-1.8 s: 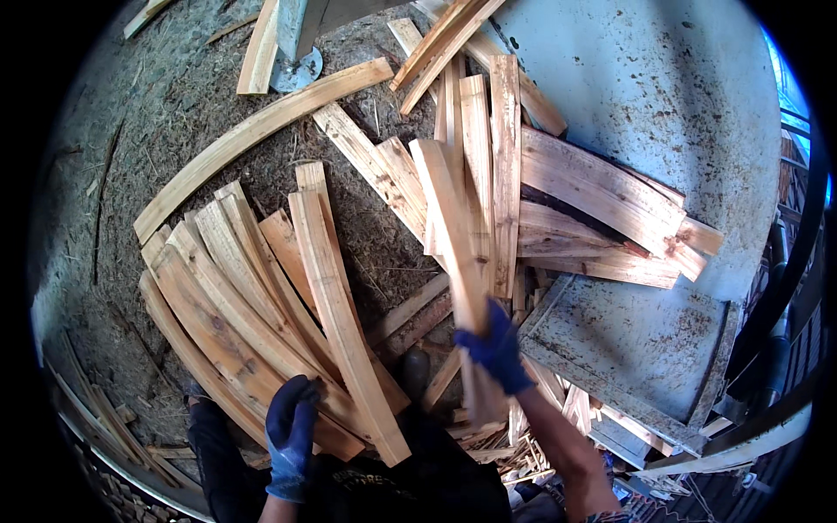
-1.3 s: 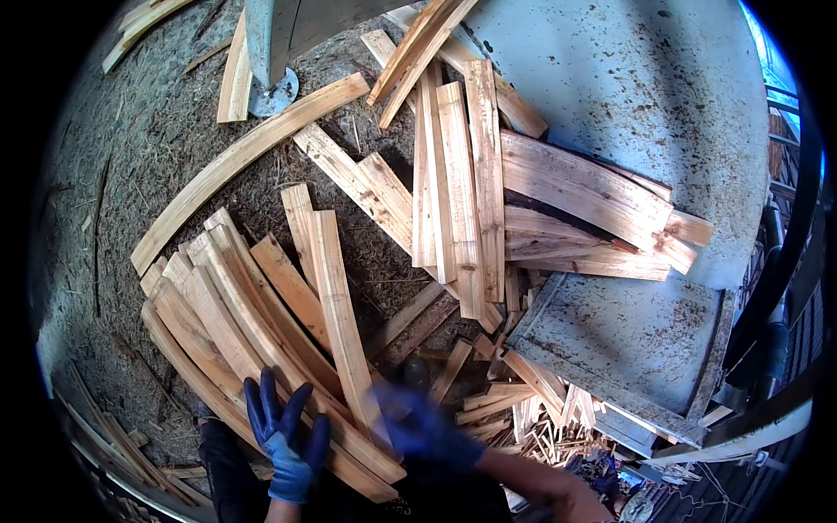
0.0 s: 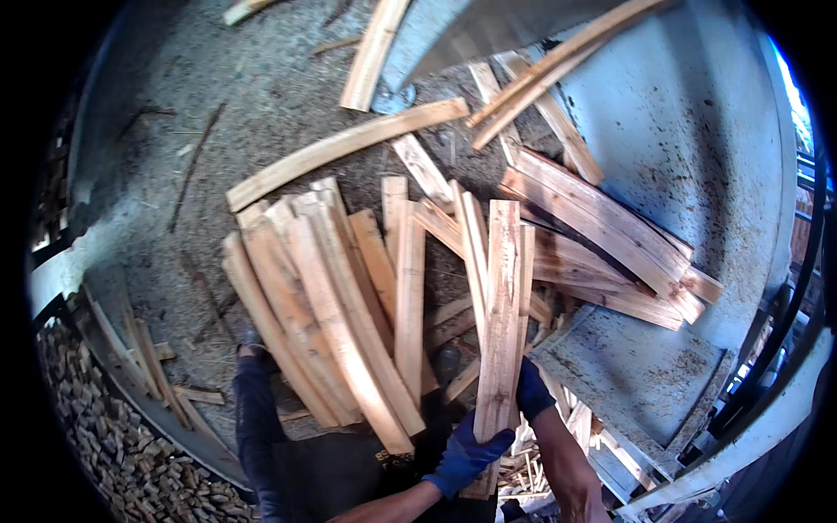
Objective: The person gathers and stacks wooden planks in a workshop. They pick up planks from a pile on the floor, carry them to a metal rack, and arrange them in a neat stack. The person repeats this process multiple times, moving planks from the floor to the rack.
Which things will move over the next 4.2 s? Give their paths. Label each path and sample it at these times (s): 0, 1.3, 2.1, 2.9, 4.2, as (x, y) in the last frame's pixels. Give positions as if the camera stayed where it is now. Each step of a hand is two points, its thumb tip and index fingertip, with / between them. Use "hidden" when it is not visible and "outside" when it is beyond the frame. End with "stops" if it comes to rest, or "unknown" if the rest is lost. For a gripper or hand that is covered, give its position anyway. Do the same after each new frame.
large bundle of wooden planks: (314, 314) (326, 306) (316, 311) hidden (306, 290)
handful of long planks: (500, 327) (337, 322) (342, 329) hidden hidden
pair of knotty planks: (438, 203) (449, 255) (402, 303) hidden hidden
wide plank with a knot: hidden hidden hidden (329, 337) (374, 292)
left hand: (512, 430)/(495, 412) (312, 379)/(280, 359) (296, 369)/(281, 356) unknown
right hand: (514, 357)/(501, 351) (456, 301)/(467, 277) (417, 283)/(433, 271) (371, 335)/(386, 303) (380, 283)/(376, 279)

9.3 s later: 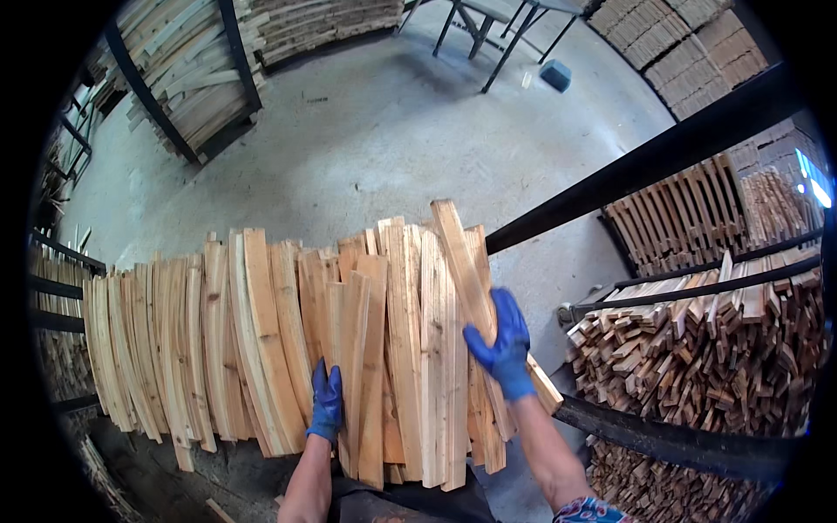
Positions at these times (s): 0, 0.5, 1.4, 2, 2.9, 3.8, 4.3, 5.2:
large bundle of wooden planks: (399, 353) (412, 348) (477, 337) (464, 338) (448, 337) (462, 337) stops
long pale plank: (471, 307) (491, 329) stops
left hand: (341, 369)/(330, 358) (375, 373)/(344, 361) (478, 365)/(444, 353) (497, 416)/(448, 391) outside/(408, 519) (221, 436)/(230, 426) (239, 436)/(244, 430) (222, 504)/(233, 498)
right hand: (480, 337)/(501, 308) (491, 349)/(504, 327) (427, 334)/(435, 322) (414, 337)/(412, 320) (445, 370)/(432, 338) (203, 371)/(196, 350) (220, 363)/(209, 343) (218, 398)/(221, 389)

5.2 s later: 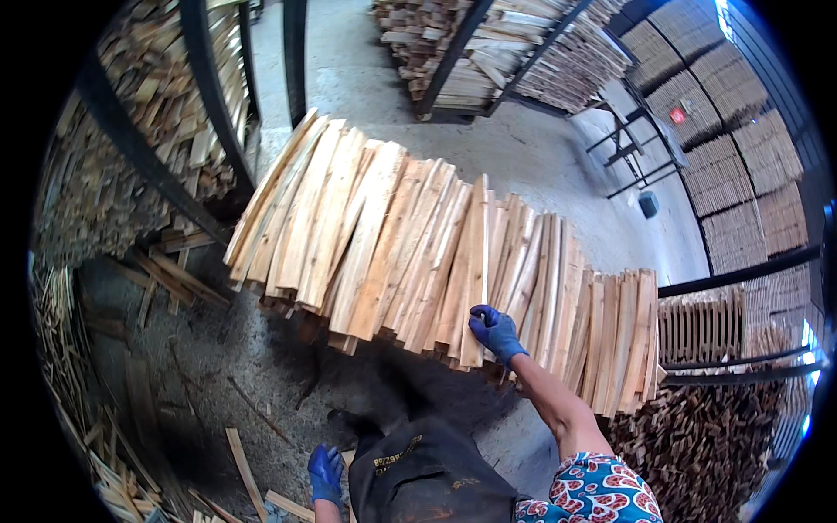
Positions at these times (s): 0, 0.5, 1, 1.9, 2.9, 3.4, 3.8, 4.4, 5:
large bundle of wooden planks: (615, 340) (615, 340) (615, 340) (600, 362) (600, 321) stops
narrow pale plank: (476, 268) (513, 279) (559, 382) (617, 468) (658, 364) (649, 344) (643, 345) hidden hidden
left hand: (321, 447)/(327, 443) (437, 370)/(440, 361) (568, 412)/(563, 402) (652, 369)/(651, 359) (642, 370)/(640, 362) (635, 375)/(633, 366) (634, 381)/(633, 377) (590, 433)/(588, 424) (453, 480)/(443, 470)
right hand: (474, 319)/(474, 313) (520, 320)/(506, 321) (564, 448)/(538, 441) (641, 508)/(629, 505) (661, 370)/(650, 373) (657, 341)/(639, 346) (650, 341)/(635, 344) (579, 433)/(575, 432) (510, 425)/(500, 413)

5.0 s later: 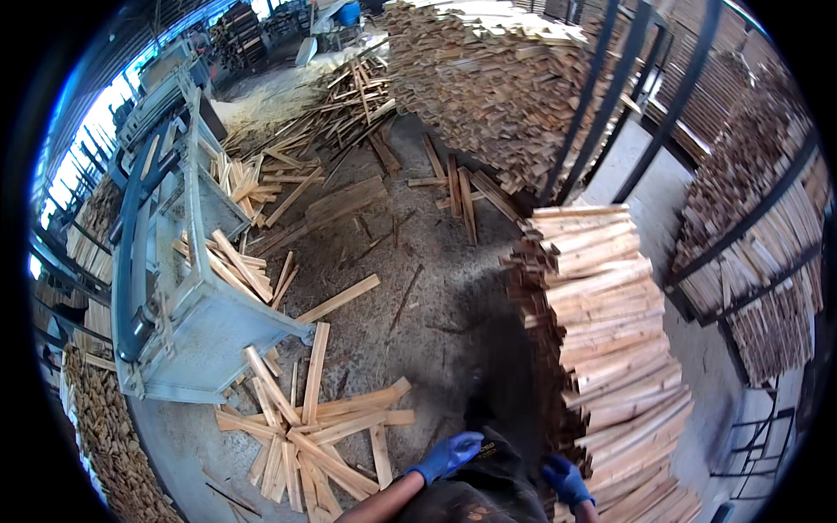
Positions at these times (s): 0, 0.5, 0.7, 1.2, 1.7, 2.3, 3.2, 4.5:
orange-brown plank: hidden (339, 200) (339, 200) (339, 200) (339, 200) (339, 200) (339, 200) (351, 217)
left hand: (475, 446)/(477, 436) (373, 381)/(380, 384) (373, 344)/(379, 351) (330, 240)/(334, 245) (340, 229)/(344, 234) (317, 209)/(321, 212) (322, 172)/(325, 176) (327, 208)/(326, 223)
right hand: (544, 467)/(545, 457) (473, 245)/(470, 240) (449, 214)/(447, 211) (397, 163)/(394, 165) (339, 141)/(336, 143) (306, 128)/(302, 133) (336, 136)/(336, 140) (350, 152)/(345, 158)

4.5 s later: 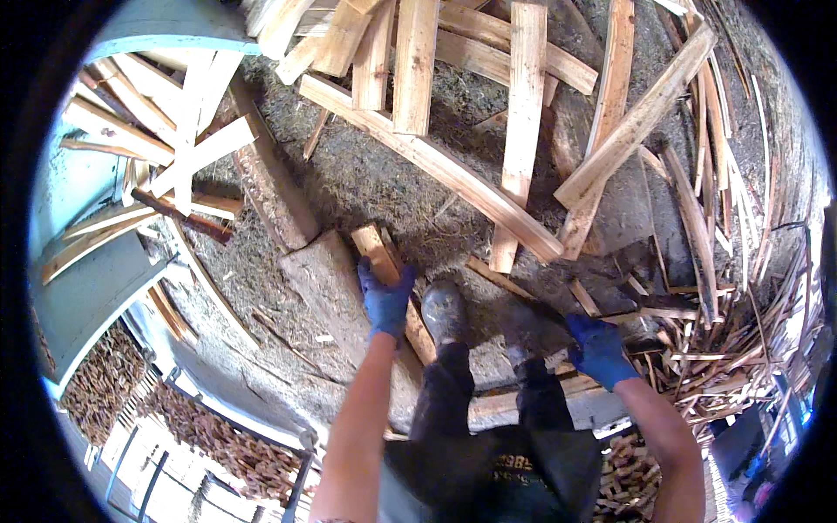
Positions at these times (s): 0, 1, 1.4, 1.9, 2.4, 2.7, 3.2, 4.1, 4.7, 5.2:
orange-brown plank: (398, 294) (241, 364) (178, 265) (205, 209) stops
thin dark stick: (543, 307) (535, 327) (713, 251) hidden hidden hidden hidden hidden hidden hidden
bark-covered wood strip: (180, 217) (180, 217) (180, 217) (180, 217) (180, 217) (180, 217) (113, 136) (242, 198) hidden hidden
short pale plank: (205, 154) (205, 154) (205, 154) (205, 154) (205, 154) (205, 154) (205, 154) (205, 154) (206, 129) (218, 136)
left hand: (398, 269)/(362, 259) (191, 432)/(181, 421) (155, 350)/(134, 338) (366, 447)/(372, 430) (225, 431)/(229, 409) (137, 374)/(141, 348) (208, 336)/(217, 318) (209, 326)/(221, 304) (219, 264)/(224, 267) (218, 227)/(223, 229)
right hand: (570, 347)/(572, 319) (510, 344)/(513, 324) (727, 300)/(732, 288) (525, 378)/(519, 343) (218, 291)/(212, 271) (132, 187)/(142, 166) (112, 108)/(113, 109) (222, 250)/(233, 203) (211, 137)/(195, 121) (220, 149)/(211, 128)

